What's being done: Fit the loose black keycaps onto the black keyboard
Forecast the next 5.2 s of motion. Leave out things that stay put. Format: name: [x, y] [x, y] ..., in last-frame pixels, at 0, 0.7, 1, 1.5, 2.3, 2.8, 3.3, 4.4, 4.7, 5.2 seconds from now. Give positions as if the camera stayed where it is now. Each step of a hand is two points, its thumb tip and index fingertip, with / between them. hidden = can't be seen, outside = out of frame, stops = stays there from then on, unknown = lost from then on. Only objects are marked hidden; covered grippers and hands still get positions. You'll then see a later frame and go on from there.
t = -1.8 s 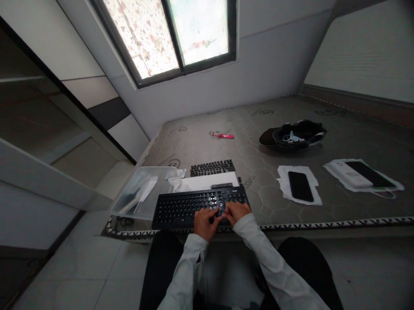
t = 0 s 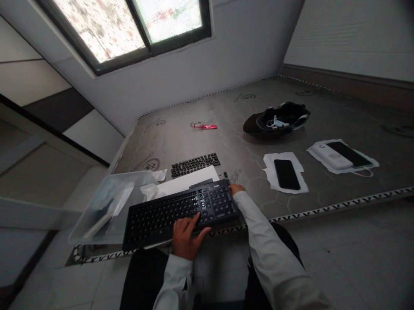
small black keycap: [229, 184] [217, 209] [200, 220] stops
left hand: [207, 229]/[200, 214] [199, 229]/[194, 215] [196, 230]/[192, 221] [196, 230]/[193, 222] [195, 230]/[196, 223] [195, 229]/[196, 222] [195, 228]/[196, 221] [194, 229]/[196, 221] [194, 231]/[196, 221] [195, 233]/[198, 223]
right hand: [228, 195]/[227, 193] [215, 211]/[218, 206] [199, 221]/[201, 219] [200, 219]/[203, 218] [200, 219]/[203, 218] [202, 223]/[201, 219] stops

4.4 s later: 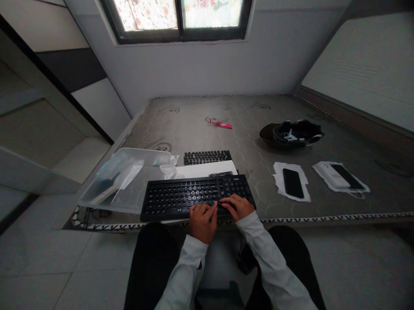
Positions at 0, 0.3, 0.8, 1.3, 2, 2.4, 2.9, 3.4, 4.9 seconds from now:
crumpled white wipe: [168, 171] [168, 171] [168, 171] [168, 171] [168, 171] [168, 171] [168, 169] [197, 183] [237, 228]
small black keycap: hidden hidden [239, 173] [239, 173] [239, 173] [242, 177] [253, 176] [241, 210] hidden
left hand: [216, 211]/[219, 203] [216, 212]/[220, 204] [218, 214]/[221, 206] [220, 216]/[224, 208] [215, 217]/[224, 211] [216, 216]/[224, 207] [180, 177]/[176, 173] [195, 188]/[196, 190] [233, 230]/[241, 221]
right hand: [223, 203]/[221, 202] [223, 205]/[221, 203] [223, 206]/[221, 205] [226, 215]/[219, 206] [254, 189]/[253, 189] [242, 179]/[243, 181] [252, 178]/[254, 180] [240, 212]/[243, 211] [249, 237]/[249, 206]

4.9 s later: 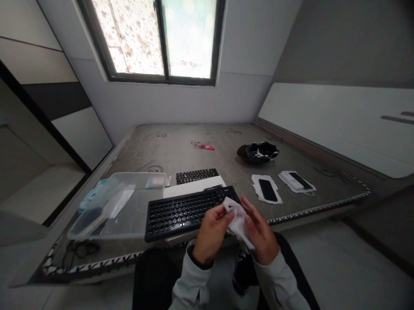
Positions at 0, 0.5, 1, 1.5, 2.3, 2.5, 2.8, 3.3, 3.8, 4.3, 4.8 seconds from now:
crumpled white wipe: [237, 220] [236, 222] [227, 224] [234, 225] [233, 223] [235, 226] [233, 224] [234, 225] [212, 204] [181, 187] [179, 189]
small black keycap: hidden hidden hidden hidden [235, 209] [234, 210] [233, 210] [229, 211] [199, 201] [185, 197] [209, 202]
left hand: [237, 212]/[240, 209] [235, 211]/[235, 209] [228, 208]/[233, 210] [234, 211]/[233, 212] [229, 206]/[228, 200] [234, 210]/[237, 207] [228, 207]/[230, 204] [227, 206]/[228, 208] [199, 196]/[199, 196] [183, 194]/[183, 193] [208, 201]/[209, 202]
right hand: [246, 217]/[242, 200] [245, 214]/[241, 218] [229, 217]/[230, 209] [236, 212]/[234, 213] [235, 214]/[233, 207] [236, 214]/[233, 213] [237, 214]/[234, 209] [235, 214]/[235, 210] [215, 199]/[218, 197] [187, 197]/[188, 189] [210, 212]/[209, 198]

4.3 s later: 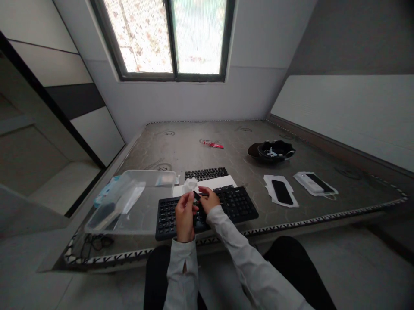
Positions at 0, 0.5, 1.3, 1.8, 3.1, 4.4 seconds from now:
small black keycap: [195, 197] [220, 203] [230, 200] stops
left hand: [194, 194]/[193, 193] [219, 202]/[220, 203] [218, 205]/[219, 207] stops
right hand: [197, 196]/[198, 188] [222, 213]/[221, 199] [231, 209]/[229, 202] stops

